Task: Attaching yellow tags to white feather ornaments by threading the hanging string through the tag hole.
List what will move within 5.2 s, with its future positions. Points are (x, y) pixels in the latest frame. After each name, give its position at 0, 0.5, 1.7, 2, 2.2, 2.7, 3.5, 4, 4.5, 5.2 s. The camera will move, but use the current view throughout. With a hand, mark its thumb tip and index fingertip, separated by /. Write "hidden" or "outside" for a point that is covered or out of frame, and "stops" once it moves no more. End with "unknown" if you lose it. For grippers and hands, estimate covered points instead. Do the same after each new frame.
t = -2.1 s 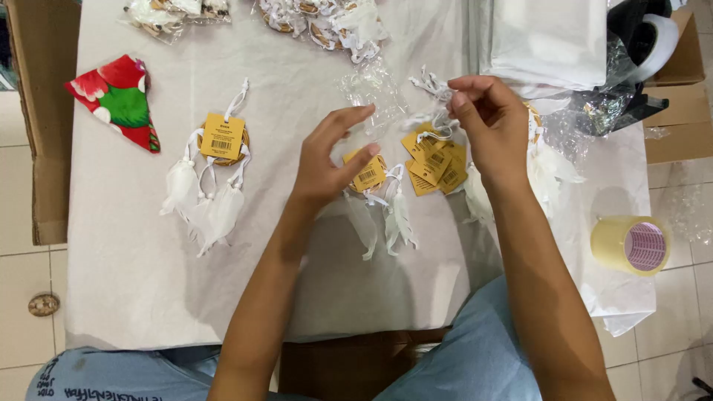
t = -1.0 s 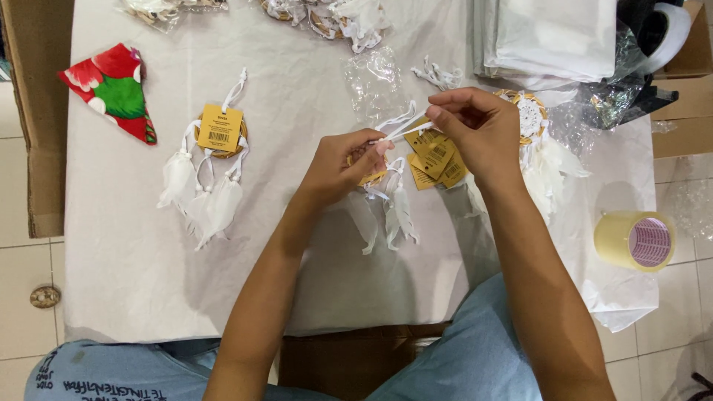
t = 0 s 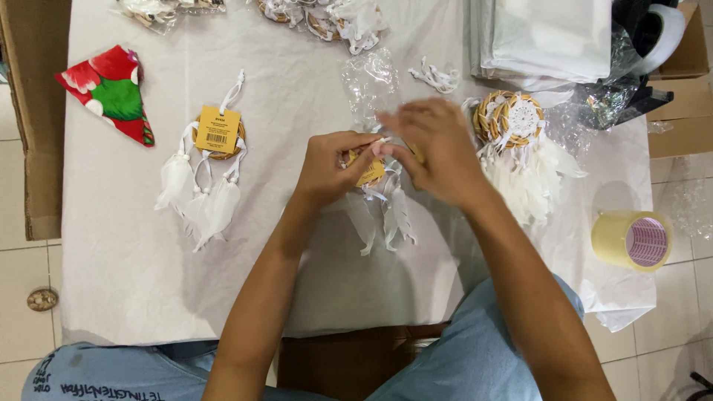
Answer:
white string loop: (381, 140) (393, 131) hidden hidden hidden hidden hidden hidden hidden (403, 143)
left hand: (378, 148)/(385, 135) (370, 142)/(376, 134) (324, 122)/(321, 125) (318, 117)/(317, 121) (321, 119)/(318, 121) (314, 115)/(316, 143) (360, 171)/(343, 155) (352, 175)/(345, 162) (353, 169)/(357, 153) (355, 165)/(356, 149)
right hand: (383, 146)/(384, 127) (416, 128)/(421, 123) (439, 124)/(430, 114) (427, 133)/(419, 128) (421, 139)/(415, 133) (399, 155)/(396, 148) (367, 170)/(383, 151) (369, 173)/(384, 159) (379, 166)/(383, 160) (391, 145)/(390, 136)

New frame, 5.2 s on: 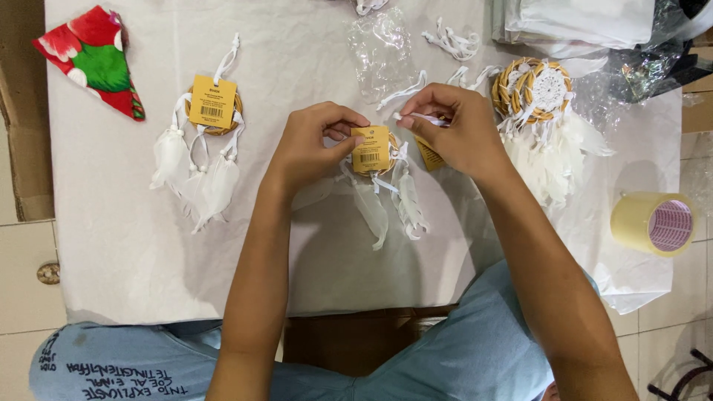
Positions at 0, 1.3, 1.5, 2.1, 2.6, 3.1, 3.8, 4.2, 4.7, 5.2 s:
white string loop: (414, 117) (399, 133) (400, 133) (398, 134) (393, 138) (395, 133) (394, 137) (393, 138) (402, 133) (401, 130)
right hand: (402, 119)/(401, 109) (385, 134)/(386, 130) (386, 133)/(389, 131) (381, 130)/(384, 126) (379, 133)/(385, 130) (376, 133)/(382, 127) (377, 129)/(389, 129) (381, 130)/(388, 131) (381, 133)/(383, 128) (379, 132)/(381, 124)

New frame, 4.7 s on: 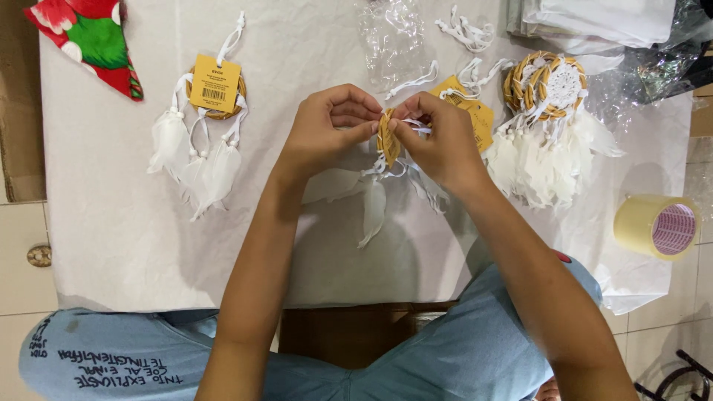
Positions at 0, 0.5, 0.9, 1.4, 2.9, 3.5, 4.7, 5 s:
feather dreamcatcher ornament: (385, 170) (388, 169) (391, 168) (394, 170) (386, 167) (385, 165) (389, 150) (391, 151)
yellow barcode tag: (390, 137) (393, 136) (396, 136) (396, 138) (384, 137) (377, 134) (393, 114) (392, 115)
white string loop: (414, 125) (414, 122) (389, 117) (392, 116) (396, 113) (393, 116) (382, 100) (380, 102)
left hand: (379, 127)/(380, 106) (385, 125)/(382, 110) (374, 119)/(379, 108) (364, 109)/(367, 107) (373, 95)/(373, 106) (375, 99)/(368, 101) (367, 92)/(364, 96) (374, 98)/(366, 102)
right hand: (393, 124)/(395, 119) (391, 123)/(393, 115) (396, 122)/(394, 114) (388, 121)/(378, 102) (387, 115)/(386, 104) (384, 121)/(388, 107) (398, 110)/(398, 104) (397, 112)/(394, 105)

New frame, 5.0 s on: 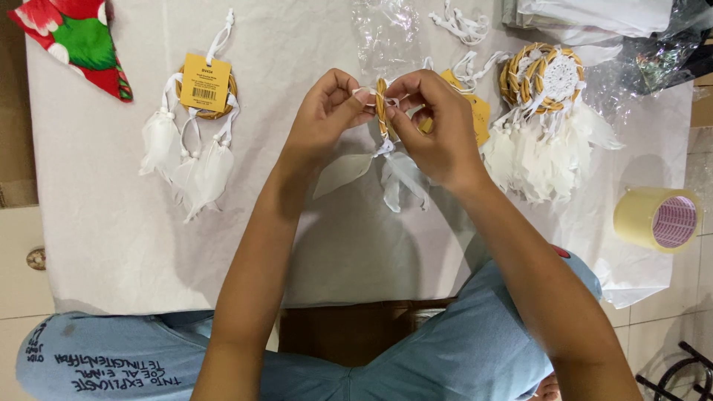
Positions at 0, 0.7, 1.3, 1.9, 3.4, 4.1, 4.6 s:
feather dreamcatcher ornament: (385, 148) (390, 149) (393, 149) (381, 145) (376, 154) (376, 171) (372, 175)
yellow barcode tag: (387, 111) (390, 115) (392, 113) (384, 109) (379, 125) (385, 141) (377, 141)
white string loop: (373, 98) (373, 102) (374, 99) (370, 92) (386, 106) (376, 104) (367, 104)
left hand: (368, 93)/(359, 98) (371, 96)/(372, 95) (359, 89)/(357, 92) (367, 90)/(361, 80) (376, 106)/(385, 101) (369, 101)/(358, 90) (358, 88)/(348, 82)
right hand: (391, 108)/(388, 101) (392, 106)/(392, 101) (396, 105)/(395, 99) (389, 108)/(392, 91) (387, 107)/(388, 93) (380, 119)/(377, 100) (373, 124)/(374, 102)

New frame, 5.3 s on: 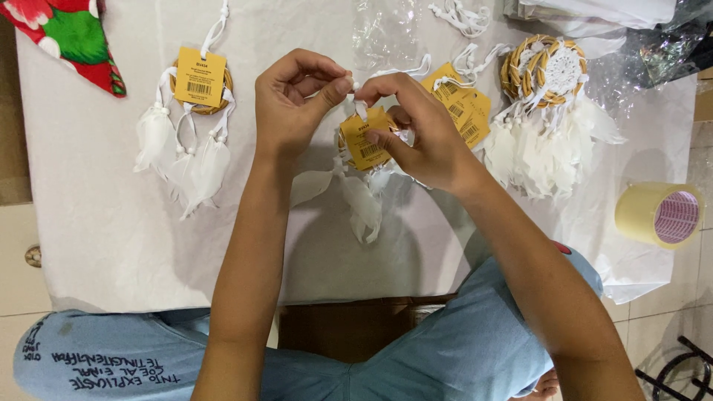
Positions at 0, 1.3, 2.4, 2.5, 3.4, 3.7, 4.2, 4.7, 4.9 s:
white string loop: (358, 102) (349, 98) (368, 88) (375, 87) (384, 92) (386, 102) (387, 103) (398, 103) (400, 102)
left hand: (351, 83)/(337, 74) (345, 71)/(331, 67) (376, 120)/(372, 65) (377, 120)/(371, 62) (383, 103)/(390, 105) (384, 112)/(374, 122) (383, 110)/(393, 108) (396, 131)/(398, 125) (398, 130)/(403, 126)
right hand: (372, 130)/(361, 98) (365, 134)/(357, 115) (383, 121)/(366, 93) (386, 98)/(374, 87) (387, 91)/(393, 88) (388, 91)/(399, 89) (390, 88)/(403, 85) (399, 88)/(411, 84) (403, 83)/(417, 79)

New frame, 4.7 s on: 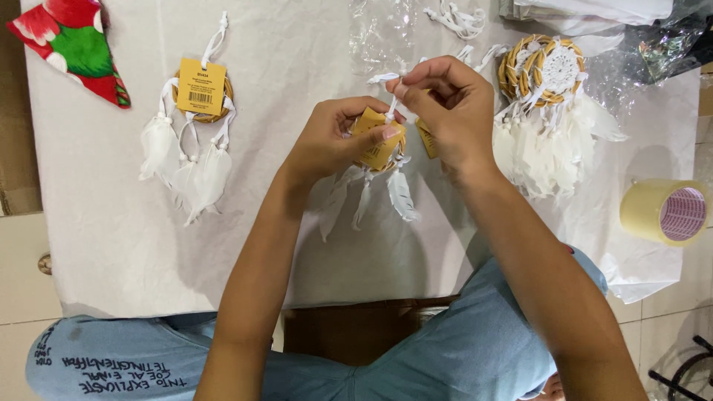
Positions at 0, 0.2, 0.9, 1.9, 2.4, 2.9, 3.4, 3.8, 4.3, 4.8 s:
feather dreamcatcher ornament: (371, 175) (371, 174) (372, 172) (372, 172) (379, 170) (381, 166) (386, 164) (354, 133) (329, 117) (335, 121)
yellow barcode tag: (377, 139) (377, 140) (378, 139) (377, 138) (383, 138) (386, 131) (390, 129) (353, 90) (321, 71) (334, 78)
white string loop: (394, 102) (396, 101) (402, 86) (401, 84) (402, 90) (406, 83) (410, 79) (348, 42) (304, 25) (324, 32)
left hand: (393, 131)/(396, 125) (394, 129)/(400, 125) (392, 114)/(393, 125) (388, 112)/(390, 125) (396, 140)/(400, 119) (395, 139)/(398, 102) (388, 119)/(401, 110) (345, 80)/(352, 60) (308, 59)/(310, 41) (319, 65)/(324, 48)
right hand: (395, 87)/(406, 83) (399, 82)/(412, 78) (407, 77)/(430, 73) (406, 78)/(414, 61) (408, 76)/(415, 60) (413, 70)/(419, 55) (418, 65)/(426, 50) (386, 89)/(370, 90) (365, 172)/(379, 195) (402, 90)/(400, 88)

